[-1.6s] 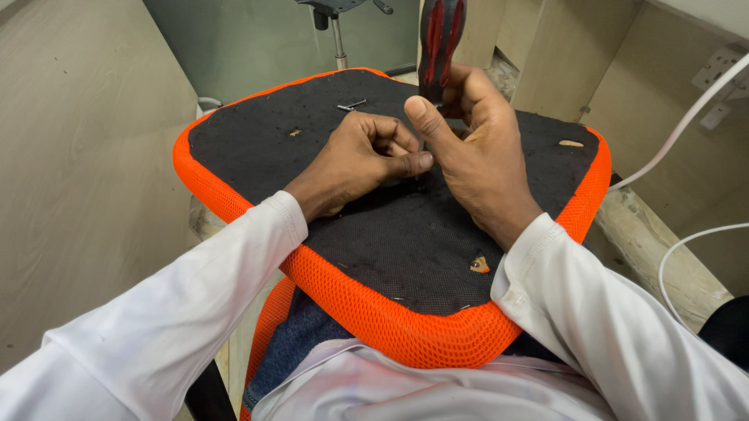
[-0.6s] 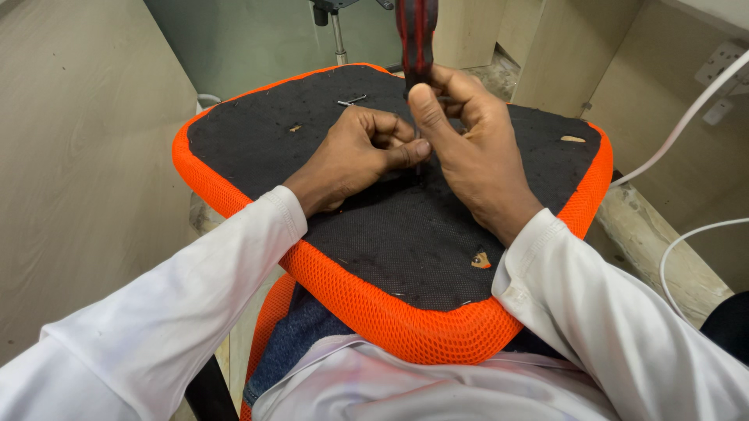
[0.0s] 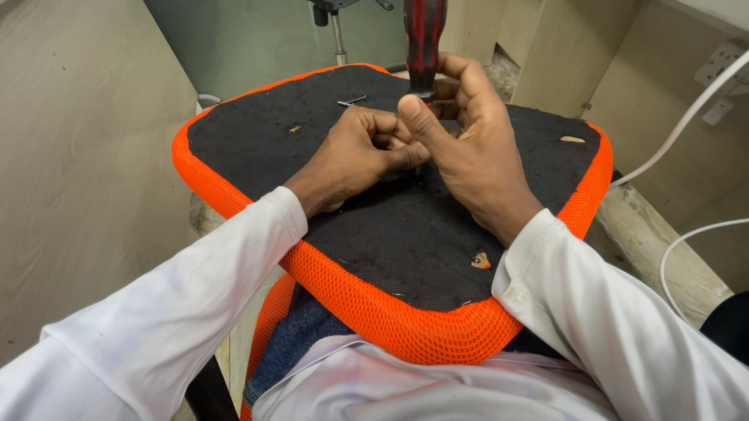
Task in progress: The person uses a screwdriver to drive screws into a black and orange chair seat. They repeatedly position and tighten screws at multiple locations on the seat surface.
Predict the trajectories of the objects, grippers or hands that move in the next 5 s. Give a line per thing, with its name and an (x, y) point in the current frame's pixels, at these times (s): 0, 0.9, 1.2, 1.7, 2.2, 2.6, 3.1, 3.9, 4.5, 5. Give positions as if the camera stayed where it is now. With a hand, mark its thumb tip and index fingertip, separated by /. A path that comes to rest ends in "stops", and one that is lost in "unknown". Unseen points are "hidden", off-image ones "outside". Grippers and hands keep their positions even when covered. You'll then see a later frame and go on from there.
right hand: (406, 103)/(423, 63) (425, 91)/(432, 74) (412, 98)/(413, 72) (408, 99)/(410, 78) (419, 91)/(403, 78) (424, 91)/(420, 76) (411, 100)/(433, 66) (422, 92)/(417, 82) (424, 95)/(422, 79) (419, 89)/(433, 68)

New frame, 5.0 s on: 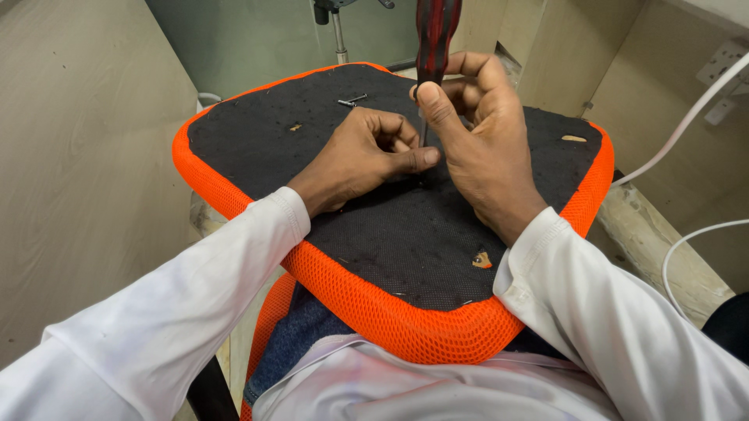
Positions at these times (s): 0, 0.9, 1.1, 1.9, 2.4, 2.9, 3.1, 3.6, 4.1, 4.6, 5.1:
left hand: (435, 159)/(418, 164) (430, 151)/(435, 148) (433, 154)/(431, 152) (434, 157)/(426, 159) (433, 152)/(426, 156) (428, 144)/(435, 141) (431, 151)/(423, 148) (429, 144)/(431, 139) (433, 153)/(432, 150) (432, 156)/(420, 155) (431, 156)/(424, 156)
right hand: (421, 87)/(435, 65) (434, 80)/(421, 67) (411, 95)/(415, 72) (422, 93)/(413, 80) (411, 98)/(414, 75) (436, 81)/(419, 65) (410, 98)/(411, 72) (428, 83)/(417, 65) (420, 90)/(426, 69) (415, 99)/(440, 69) (407, 97)/(406, 70)

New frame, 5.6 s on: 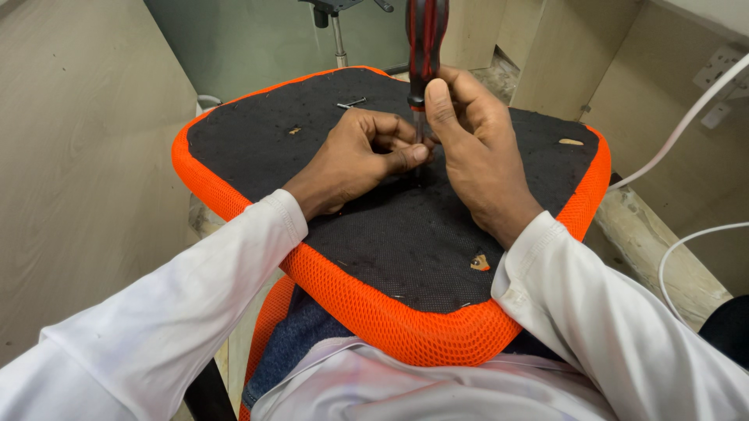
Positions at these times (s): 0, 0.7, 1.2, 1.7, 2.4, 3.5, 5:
right hand: (433, 88)/(412, 75) (414, 99)/(402, 81) (429, 88)/(411, 77) (417, 98)/(417, 80) (443, 84)/(421, 76) (420, 98)/(434, 84) (430, 92)/(424, 79)

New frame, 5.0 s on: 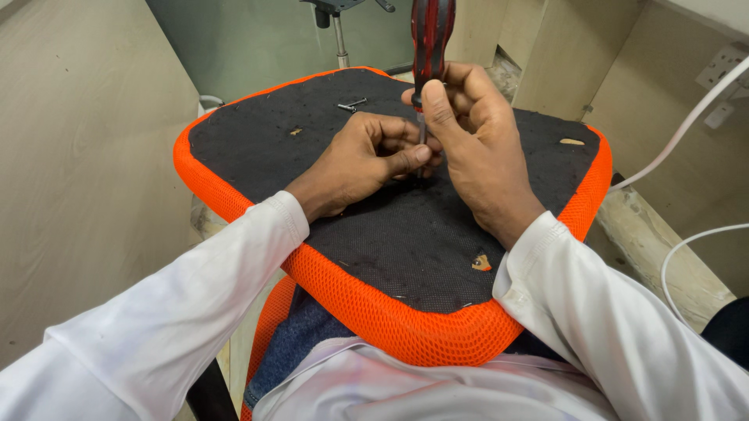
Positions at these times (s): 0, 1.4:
left hand: (428, 153)/(439, 149) (431, 158)/(419, 157)
right hand: (432, 89)/(425, 77) (417, 97)/(423, 66)

